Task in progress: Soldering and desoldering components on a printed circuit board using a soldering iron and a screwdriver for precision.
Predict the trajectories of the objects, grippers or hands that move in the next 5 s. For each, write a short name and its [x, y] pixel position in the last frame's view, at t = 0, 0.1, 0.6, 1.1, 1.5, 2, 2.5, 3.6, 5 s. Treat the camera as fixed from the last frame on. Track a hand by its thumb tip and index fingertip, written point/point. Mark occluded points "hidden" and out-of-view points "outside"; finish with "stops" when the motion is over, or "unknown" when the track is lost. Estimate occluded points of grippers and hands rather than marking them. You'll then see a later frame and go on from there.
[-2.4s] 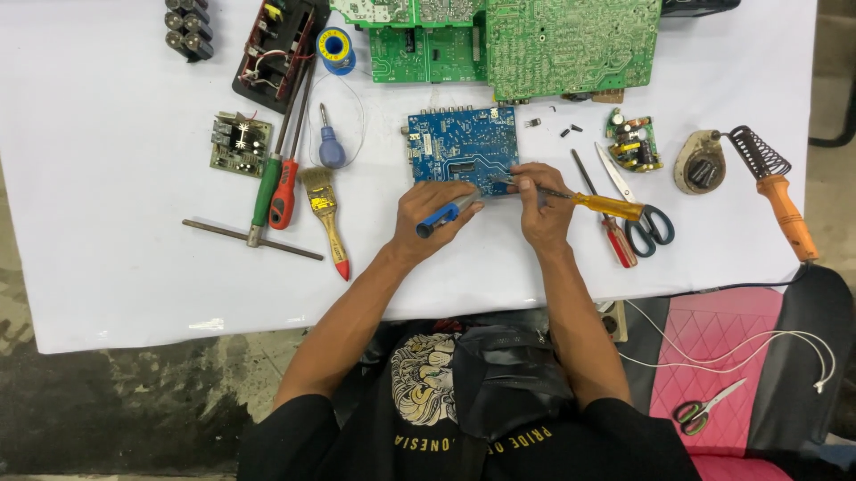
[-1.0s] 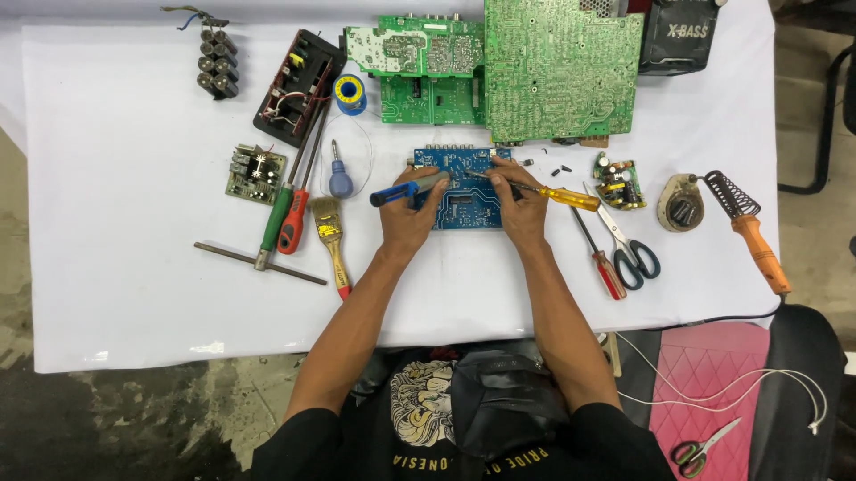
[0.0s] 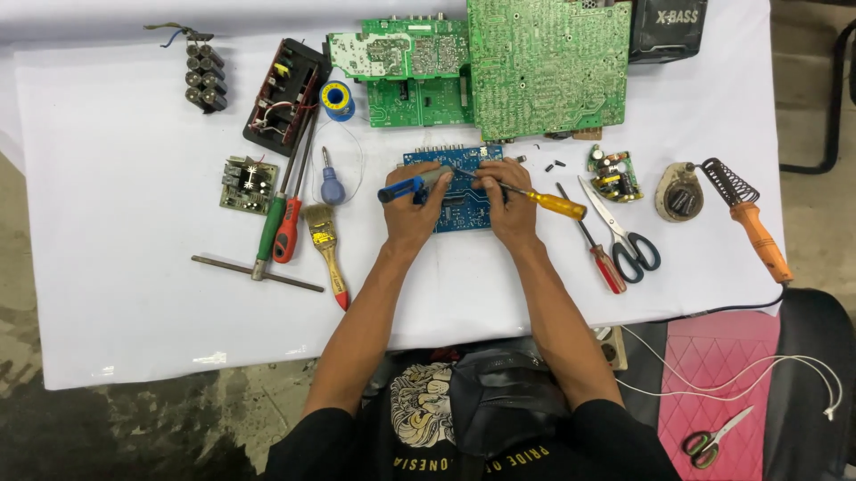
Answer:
yellow-handled screwdriver: [535, 196] [537, 198] [531, 184] [523, 196] [527, 192] [524, 205] [536, 199] [510, 209] [512, 206]
left hand: [449, 177]/[439, 169] [451, 177]/[442, 168] [443, 175]/[432, 167] [438, 173]/[427, 169] [442, 176]/[434, 170] [444, 176]/[433, 170] [449, 179]/[439, 179] [442, 175]/[432, 176] [436, 176]/[429, 183]
right hand: [485, 175]/[479, 176] [493, 172]/[485, 171] [479, 168]/[473, 172] [476, 176]/[467, 178] [479, 176]/[468, 178] [480, 177]/[473, 176] [493, 176]/[480, 180] [467, 183]/[462, 182] [465, 188]/[463, 193]

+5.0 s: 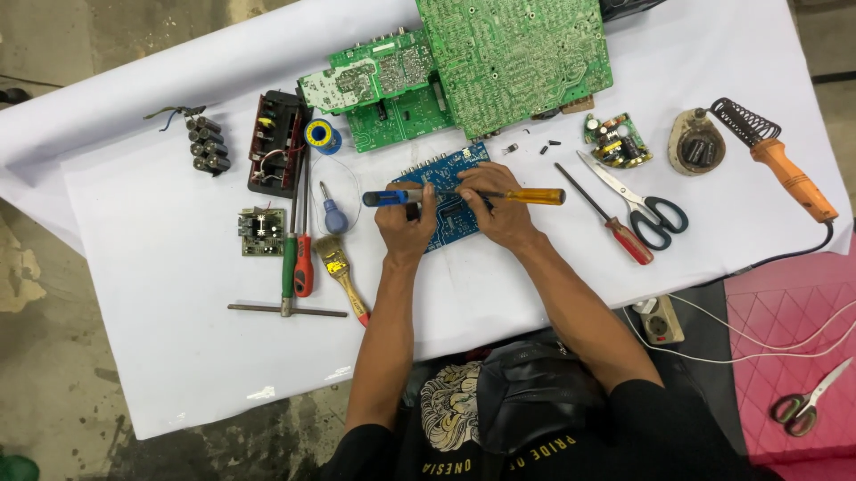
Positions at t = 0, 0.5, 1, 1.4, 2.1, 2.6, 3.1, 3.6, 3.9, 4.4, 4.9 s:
blue and grey desoldering pump: [399, 196] [399, 197] [400, 202] [400, 202] [388, 200] [388, 195] [381, 196] [380, 197] [394, 199] [388, 198] [395, 203]
yellow-handled screwdriver: [512, 195] [512, 194] [513, 194] [517, 192] [513, 197] [514, 193] [508, 207] [509, 201] [517, 176] [519, 190] [519, 186]
left hand: [428, 183]/[422, 191] [431, 184]/[424, 190] [431, 183]/[423, 190] [430, 185]/[423, 192] [422, 180]/[414, 188] [424, 179]/[416, 188] [414, 179]/[406, 185] [413, 179]/[406, 184] [429, 185]/[420, 190] stops
right hand: [460, 188]/[460, 194] [462, 186]/[461, 187] [462, 185]/[459, 187] [465, 184]/[463, 189] [465, 181]/[459, 181] [462, 186]/[459, 189] [455, 191]/[451, 189] [462, 185]/[454, 185] [468, 182]/[461, 193] [472, 178]/[471, 178] [468, 179]/[466, 184]

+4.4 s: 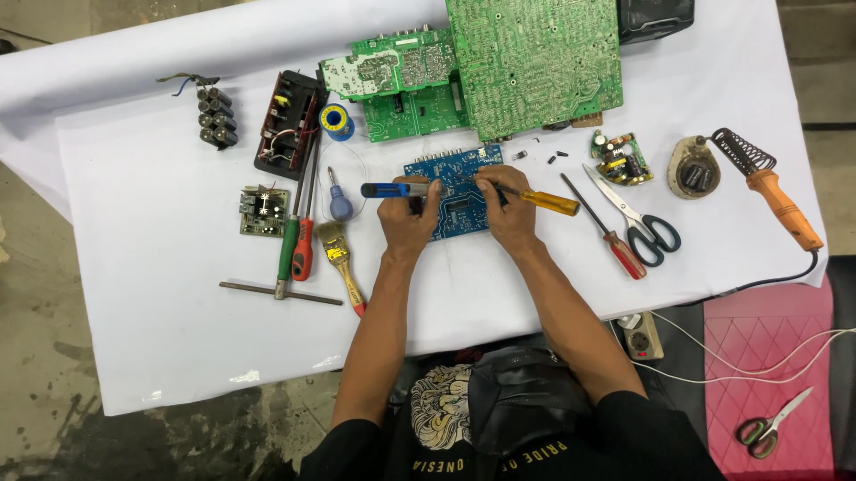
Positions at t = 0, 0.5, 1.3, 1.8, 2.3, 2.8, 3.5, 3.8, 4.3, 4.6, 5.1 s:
blue and grey desoldering pump: [397, 190] [405, 195] [403, 194] [399, 189] [401, 192] [404, 193] [414, 191] [418, 196] stops
yellow-handled screwdriver: [527, 195] [527, 192] [522, 201] [517, 203] [527, 193] [521, 200] [535, 195] [543, 189] stops
left hand: [438, 181]/[427, 185] [441, 179]/[429, 182] [437, 177]/[426, 178] [441, 177]/[429, 175] [437, 174]/[426, 173] [440, 177]/[428, 174] [452, 182]/[441, 180] stops
right hand: [482, 178]/[480, 179] [478, 179]/[476, 184] [479, 177]/[476, 175] [475, 178]/[472, 174] [480, 178]/[477, 178] [485, 173]/[480, 168] [499, 173]/[492, 174] [503, 172]/[494, 177] [508, 171]/[497, 177] [512, 171]/[502, 176] [503, 175]/[496, 182]

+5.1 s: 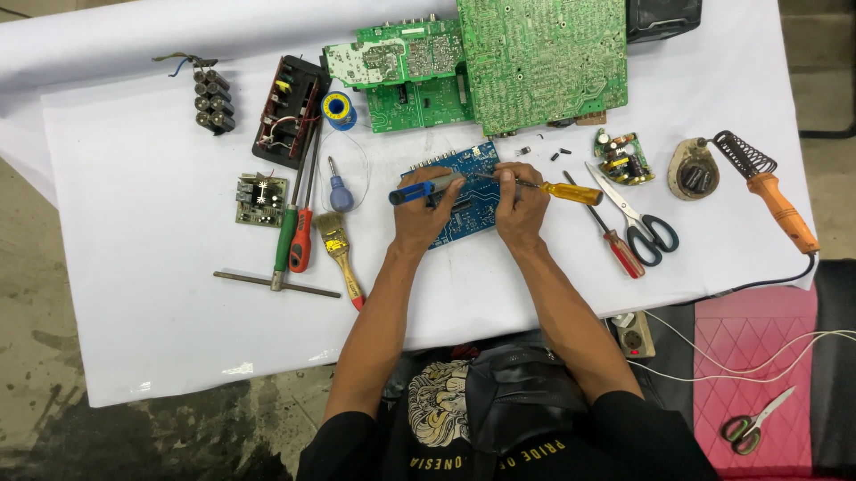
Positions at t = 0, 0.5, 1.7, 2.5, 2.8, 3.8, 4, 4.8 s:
blue and grey desoldering pump: [424, 188] [418, 186] [407, 183] [394, 177] [397, 179] [391, 198] stops
yellow-handled screwdriver: [548, 188] [539, 193] [529, 194] [516, 201] [516, 211] [506, 222] stops
left hand: [462, 180]/[451, 174] [455, 177]/[442, 178] [442, 170]/[431, 175] [430, 169]/[421, 172] [433, 168]/[424, 172] [425, 186]/[415, 185] stops
right hand: [509, 170]/[501, 177] [495, 174]/[490, 181] [482, 181]/[477, 186] [470, 184]/[466, 185] [468, 192]/[466, 190] [455, 203]/[454, 200] stops

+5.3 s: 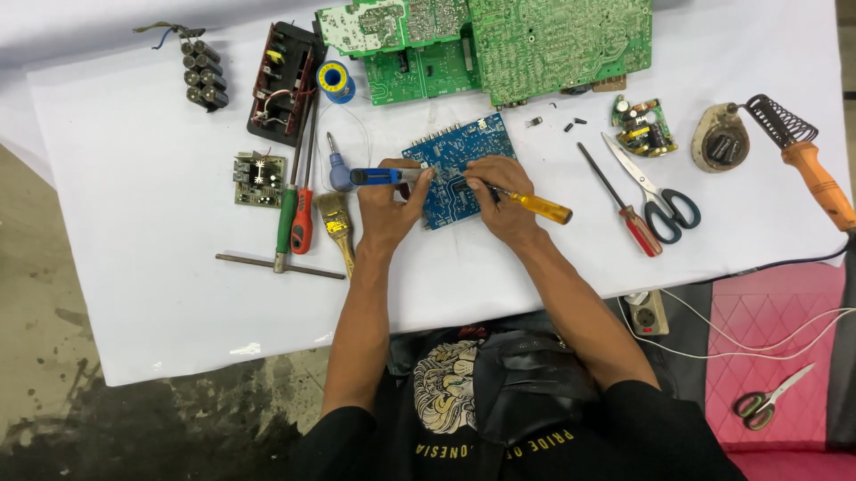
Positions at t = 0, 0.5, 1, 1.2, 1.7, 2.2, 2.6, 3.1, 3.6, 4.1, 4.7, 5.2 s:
blue and grey desoldering pump: [388, 175] [393, 182] [387, 177] [398, 184] [401, 174] [390, 166] [412, 176] [419, 174] stops
yellow-handled screwdriver: [519, 199] [520, 194] [522, 196] [520, 195] [515, 196] [536, 188] [531, 189] [540, 185] [546, 182] stops
left hand: [429, 170]/[418, 170] [435, 172]/[424, 171] [433, 171]/[421, 169] [433, 168]/[422, 166] [444, 168]/[432, 160] [437, 151]/[426, 148] [449, 155]/[438, 157] [452, 159]/[442, 164] [452, 161]/[442, 166] [457, 163]/[448, 164] [457, 159]/[446, 157] [453, 157]/[442, 154]
right hand: [468, 177]/[465, 177] [470, 175]/[467, 177] [479, 168]/[475, 171] [475, 170]/[472, 173] [471, 169]/[470, 165] [492, 157]/[489, 157] [485, 163]/[481, 167] [497, 160]/[491, 164] [504, 159]/[494, 164] [503, 161]/[493, 168] [510, 155]/[502, 159] [509, 157]/[500, 162]

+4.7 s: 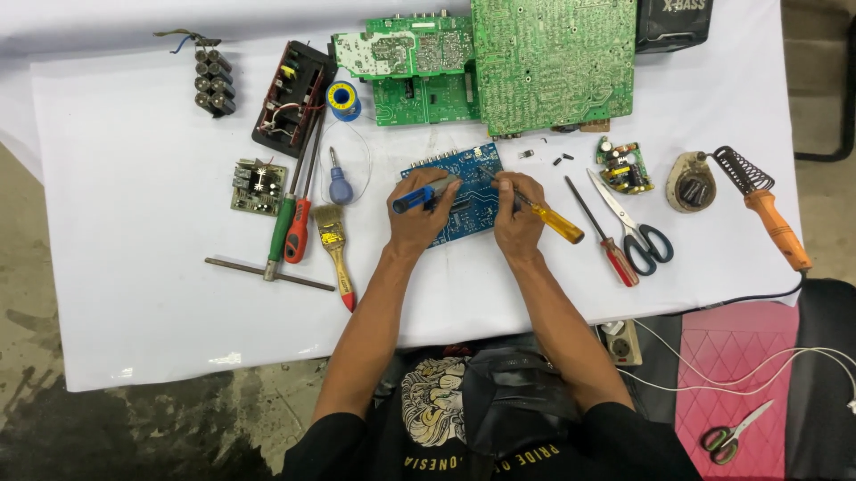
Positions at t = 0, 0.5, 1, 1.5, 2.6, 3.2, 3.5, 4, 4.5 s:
blue and grey desoldering pump: [424, 194] [421, 195] [413, 193] [425, 191] [413, 179] [413, 179] [411, 184] [417, 185] [418, 186]
yellow-handled screwdriver: [539, 210] [542, 206] [545, 184] [545, 194] [538, 196] [531, 199] [529, 207] [530, 204] [530, 198]
left hand: [457, 181]/[447, 178] [453, 178]/[444, 175] [446, 176]/[436, 173] [444, 174]/[435, 173] [449, 170]/[440, 160] [451, 172]/[442, 173] stops
right hand: [507, 180]/[499, 184] [505, 182]/[496, 186] [506, 161]/[496, 164] [499, 174]/[489, 178] [492, 174]/[485, 180] stops

